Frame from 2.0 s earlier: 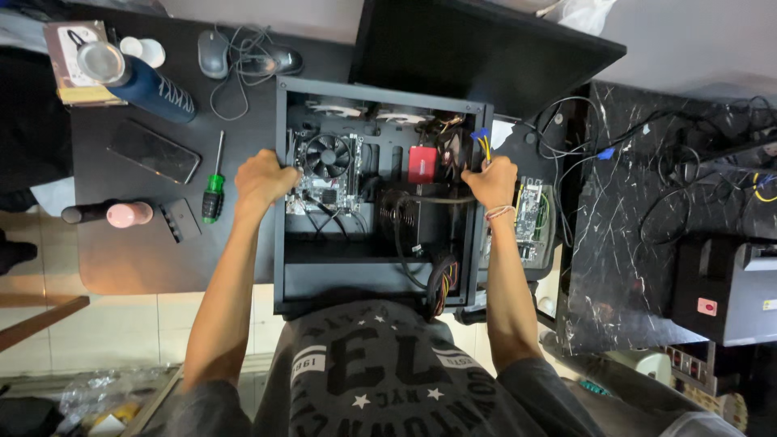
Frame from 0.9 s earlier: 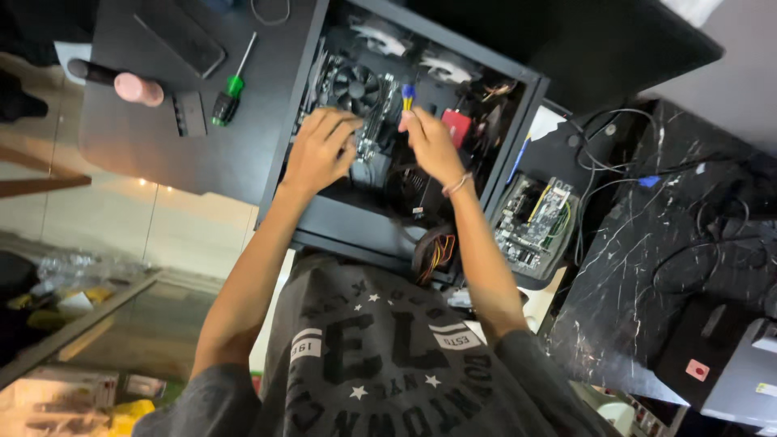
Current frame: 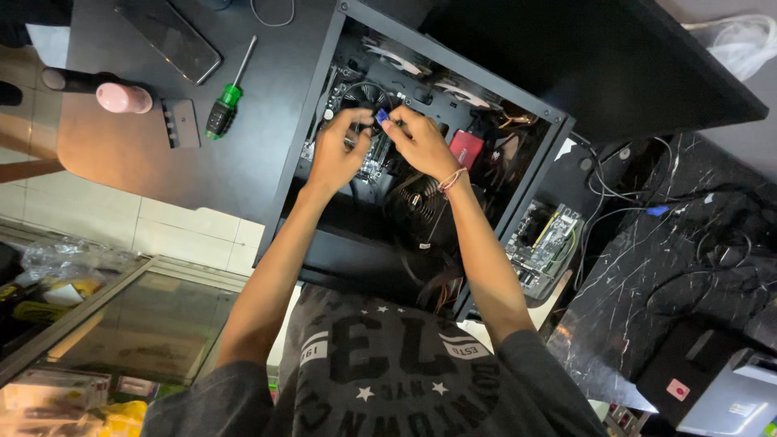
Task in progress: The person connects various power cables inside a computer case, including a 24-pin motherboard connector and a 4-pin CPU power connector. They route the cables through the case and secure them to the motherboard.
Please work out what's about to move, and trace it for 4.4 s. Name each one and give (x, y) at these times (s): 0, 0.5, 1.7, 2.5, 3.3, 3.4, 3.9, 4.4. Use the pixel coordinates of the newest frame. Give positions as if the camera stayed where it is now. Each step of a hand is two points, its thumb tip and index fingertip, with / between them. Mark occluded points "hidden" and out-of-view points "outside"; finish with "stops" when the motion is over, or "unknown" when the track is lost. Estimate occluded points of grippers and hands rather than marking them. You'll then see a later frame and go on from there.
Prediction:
CPU power cable with blue connector: (384, 119) (378, 120) (367, 129) (371, 133) stops
left hand: (367, 132)/(373, 115) (372, 146)/(379, 143) (347, 111)/(353, 109) (346, 112)/(352, 112) (352, 109)/(358, 108) stops
right hand: (388, 126)/(387, 129) (383, 127)/(382, 129) (363, 88)/(359, 78) (363, 76)/(365, 72) (354, 78)/(348, 77) (358, 77)/(352, 82) (369, 86)/(367, 62) (363, 81)/(354, 72)

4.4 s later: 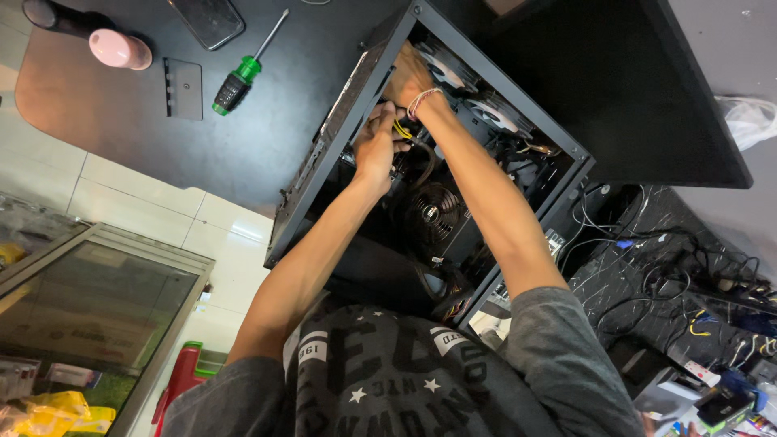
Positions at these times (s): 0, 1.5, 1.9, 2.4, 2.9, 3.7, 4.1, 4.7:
CPU power cable with blue connector: (402, 130) (400, 129) (401, 130) (399, 127) (399, 126) (421, 137) (433, 129) (442, 128)
left hand: (392, 106)/(396, 108) (389, 108)/(392, 110) (390, 114)/(395, 112) (387, 106)/(392, 106) (387, 105)/(392, 106) (419, 130)/(413, 114) (431, 121)/(423, 100) (441, 125)/(442, 106)
right hand: (394, 75)/(385, 64) (399, 77)/(393, 70) (397, 77)/(393, 64) (381, 65)/(389, 47) (388, 67)/(393, 51) (430, 100)/(429, 103) (447, 123)/(434, 116) (441, 122)/(444, 101)

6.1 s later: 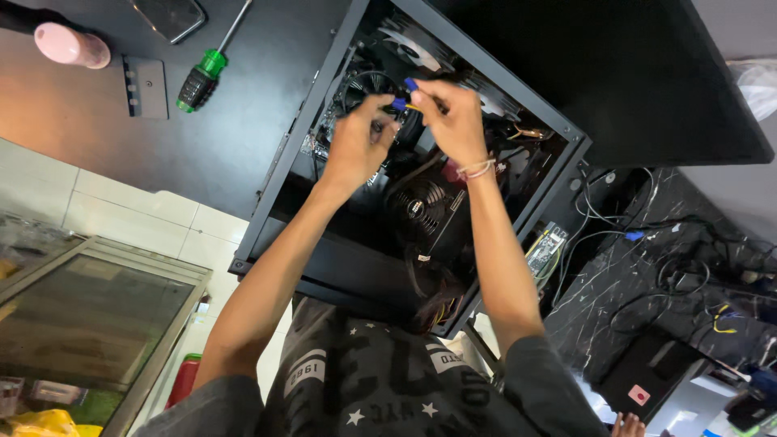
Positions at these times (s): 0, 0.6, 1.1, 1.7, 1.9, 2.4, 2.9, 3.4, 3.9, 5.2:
CPU power cable with blue connector: (410, 104) (400, 123) (398, 123) (398, 122) (401, 122) (401, 123) (394, 127) (391, 127) (386, 79) (386, 79)
left hand: (395, 127)/(394, 101) (405, 140)/(394, 112) (405, 146)/(392, 102) (399, 144)/(398, 111) (401, 145)/(395, 104) (406, 145)/(393, 113) (402, 144)/(394, 138) (398, 139)/(388, 123) (385, 139)/(348, 89) (379, 327)/(379, 317)
right hand: (413, 92)/(408, 86) (373, 56)/(379, 57) (370, 59)/(373, 43) (353, 40)/(356, 38) (373, 29)/(364, 32) (368, 61)/(370, 46) (362, 59)/(366, 60) (361, 70)/(366, 45) (383, 78)/(378, 66) (431, 323)/(428, 327)

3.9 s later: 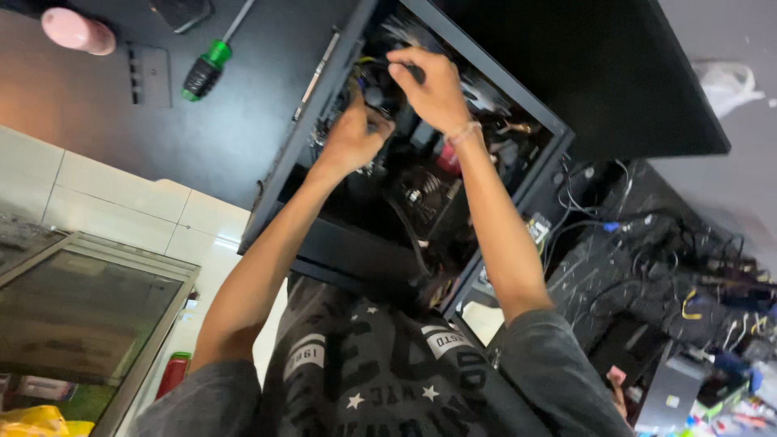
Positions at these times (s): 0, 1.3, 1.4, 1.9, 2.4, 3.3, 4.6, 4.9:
sleeved 24-pin power cable with multicolored wires: (437, 291) (437, 291) (437, 291) (387, 276) (375, 300) (371, 248) (382, 68) (379, 64)
left hand: (391, 127)/(354, 78) (390, 303)/(390, 294) (384, 311)/(384, 304) (386, 288)/(367, 262) (367, 292)/(375, 287) (377, 281)/(373, 272) (427, 46)/(391, 78) (402, 85)/(372, 69)
right hand: (394, 66)/(387, 55) (440, 297)/(438, 301) (432, 314)/(431, 319) (406, 309)/(407, 303) (413, 348)/(390, 375) (396, 252)/(387, 235) (413, 95)/(411, 70) (409, 75)/(416, 75)

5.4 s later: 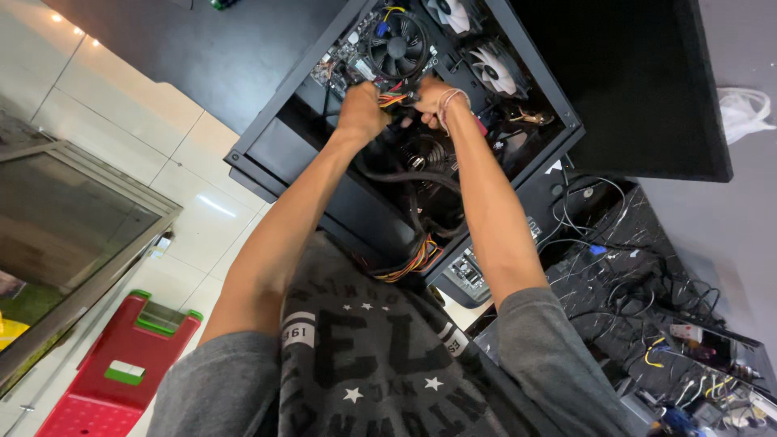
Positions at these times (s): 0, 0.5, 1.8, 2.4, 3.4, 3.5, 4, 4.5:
sleeved 24-pin power cable with multicolored wires: (391, 97) (391, 95) (389, 98) (380, 91) (394, 98) (400, 95) (386, 107) (377, 118)
left hand: (387, 117)/(377, 111) (383, 118)/(375, 104) (376, 110)/(372, 103) (383, 109)/(371, 97) (391, 102)/(393, 83) (402, 97)/(401, 81) (396, 108)/(392, 124) (386, 120)/(383, 134)
right hand: (414, 103)/(414, 100) (400, 102)/(403, 105) (402, 103)/(401, 107) (443, 77)/(440, 85) (416, 112)/(425, 109) (412, 117)/(424, 110) (403, 133)/(417, 115) (415, 132)/(426, 108)

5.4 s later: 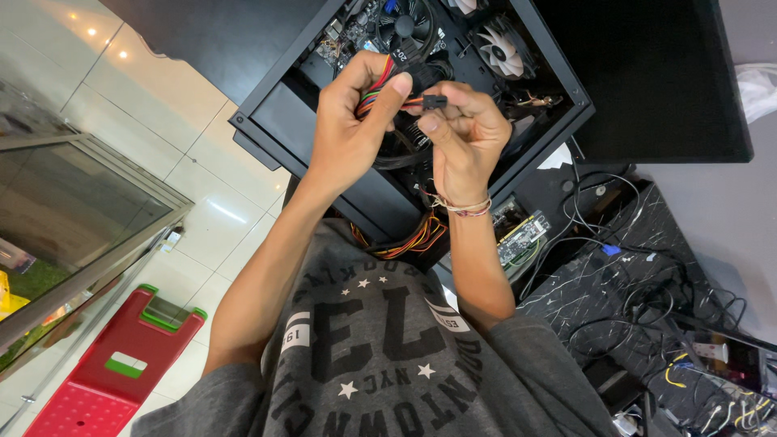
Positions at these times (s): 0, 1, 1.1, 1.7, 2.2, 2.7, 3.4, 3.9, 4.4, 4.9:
sleeved 24-pin power cable with multicolored wires: (386, 87) (399, 85) (400, 85) (402, 88) (400, 81) (402, 80) (404, 72) stops
left hand: (406, 78)/(397, 95) (398, 84)/(395, 104) (403, 87)/(406, 100) (411, 91)/(408, 89) (399, 83)/(395, 86) (405, 87)/(402, 83) (405, 75)/(405, 79) (409, 64)/(405, 79) (407, 64)/(412, 65) (416, 60)/(402, 78)
right hand: (424, 120)/(447, 96) (437, 112)/(457, 105) (441, 106)/(456, 101) (434, 100)/(440, 91) (442, 115)/(450, 82) (444, 97)/(450, 82) (439, 98)/(452, 78) (438, 126)/(427, 121) (433, 91)/(433, 77) (437, 83)/(439, 86)

